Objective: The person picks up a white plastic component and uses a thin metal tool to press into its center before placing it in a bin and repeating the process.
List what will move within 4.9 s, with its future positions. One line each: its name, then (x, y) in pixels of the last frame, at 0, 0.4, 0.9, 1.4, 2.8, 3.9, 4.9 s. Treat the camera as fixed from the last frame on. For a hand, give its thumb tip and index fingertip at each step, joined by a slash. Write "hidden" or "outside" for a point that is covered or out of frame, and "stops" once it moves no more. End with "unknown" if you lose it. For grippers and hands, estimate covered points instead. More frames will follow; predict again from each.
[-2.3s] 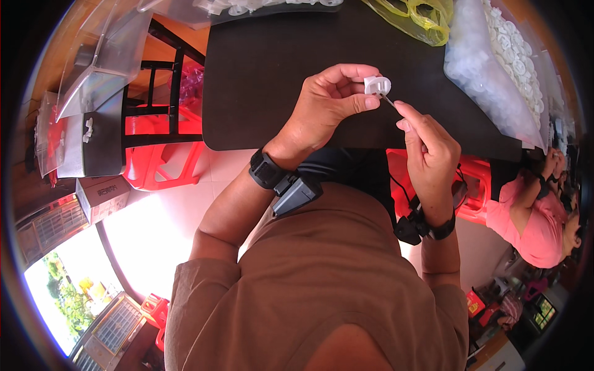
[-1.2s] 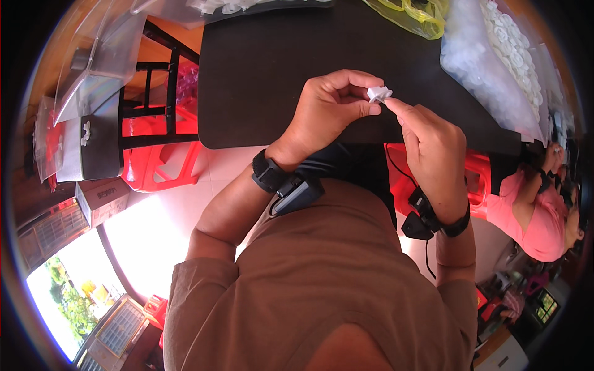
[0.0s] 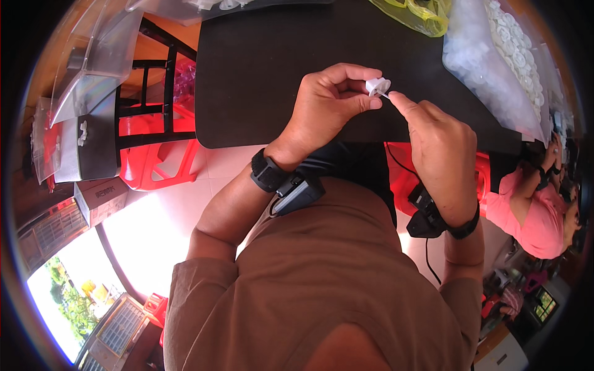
white round plastic component: (378, 86) (380, 88) (379, 85) (379, 87) (388, 68) (387, 68) outside
thin metal tool: (387, 96) (389, 103) (391, 95) (386, 99) (426, 75) (401, 76) (536, 76)
left hand: (377, 102)/(381, 76) (378, 104)/(382, 78) (376, 101)/(381, 75) (377, 101)/(380, 75) (389, 81)/(387, 55) (387, 84)/(386, 56) unknown
right hand: (415, 121)/(400, 96) (418, 123)/(401, 100) (419, 119)/(402, 92) (415, 119)/(400, 99) (439, 96)/(426, 64) (426, 108)/(409, 78) (532, 70)/(533, 61)

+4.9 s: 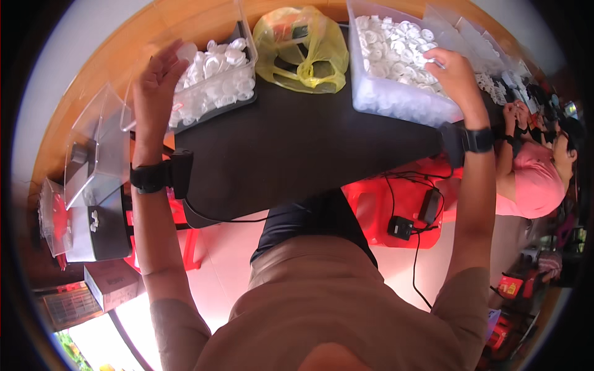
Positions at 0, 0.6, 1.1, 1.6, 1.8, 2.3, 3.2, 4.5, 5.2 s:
white round plastic component: hidden hidden (315, 130) (312, 135) (306, 137) (300, 140) (299, 141) (306, 148) (300, 143)
thin metal tool: (436, 63) (421, 65) (337, 131) (328, 119) (321, 124) (316, 143) (313, 144) (323, 136) (314, 126)
left hand: (184, 63)/(179, 44) (305, 142)/(308, 116) (311, 138)/(313, 122) (310, 145)/(310, 128) (307, 147)/(305, 128) (302, 150)/(299, 133) (302, 152)/(299, 134) (309, 159)/(309, 141) (299, 154)/(299, 134)
right hand: (429, 61)/(429, 52) (406, 66)/(408, 62) (333, 132)/(328, 124) (321, 134)/(319, 131) (323, 135)/(317, 127) (335, 151)/(318, 138) (331, 152)/(315, 141) (340, 147)/(325, 139) (316, 138)/(310, 130)

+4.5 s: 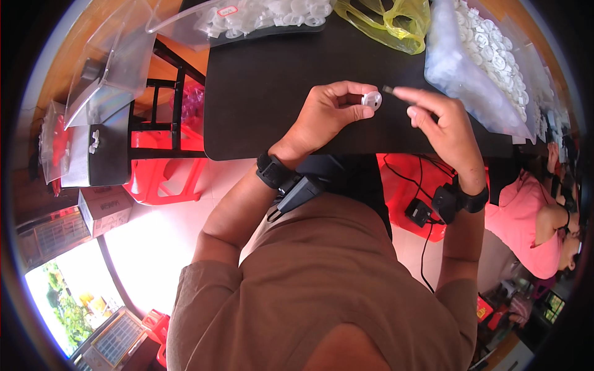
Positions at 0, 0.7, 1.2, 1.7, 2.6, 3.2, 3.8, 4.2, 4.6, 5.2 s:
white round plastic component: (371, 100) (369, 92) (366, 89) (366, 89) (364, 89) (370, 94) (352, 86) stops
thin metal tool: (395, 94) (391, 80) (381, 97) (379, 96) (377, 96) (401, 88) (381, 83) (382, 99) (372, 101) (366, 95)
left hand: (373, 113)/(376, 94) (365, 104)/(369, 81) (363, 100)/(367, 78) (364, 100)/(366, 79) (363, 100)/(366, 82) (367, 104)/(369, 85) (349, 95)/(351, 74) stops
right hand: (410, 112)/(397, 98) (389, 93)/(385, 82) (405, 118)/(388, 95) (404, 117)/(387, 95) (401, 115)/(385, 95) (400, 100)/(393, 82) (377, 97)/(374, 88) (392, 116)/(381, 95) (388, 122)/(373, 93) (385, 120)/(370, 93)

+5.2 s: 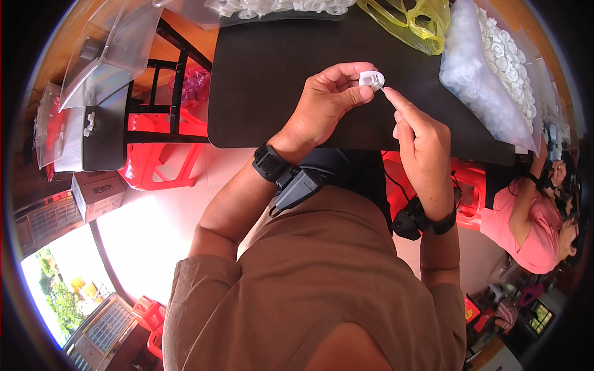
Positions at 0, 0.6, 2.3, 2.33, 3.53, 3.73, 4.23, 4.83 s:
white round plastic component: (372, 80) (371, 80) (375, 85) (375, 85) (376, 82) (376, 83) (376, 83) (381, 91)
left hand: (367, 90)/(371, 68) (367, 90)/(371, 69) (372, 97)/(375, 75) (372, 97)/(375, 75) (371, 95)/(377, 69) (372, 95)/(377, 70) (373, 96)/(376, 71) (379, 106)/(382, 81)

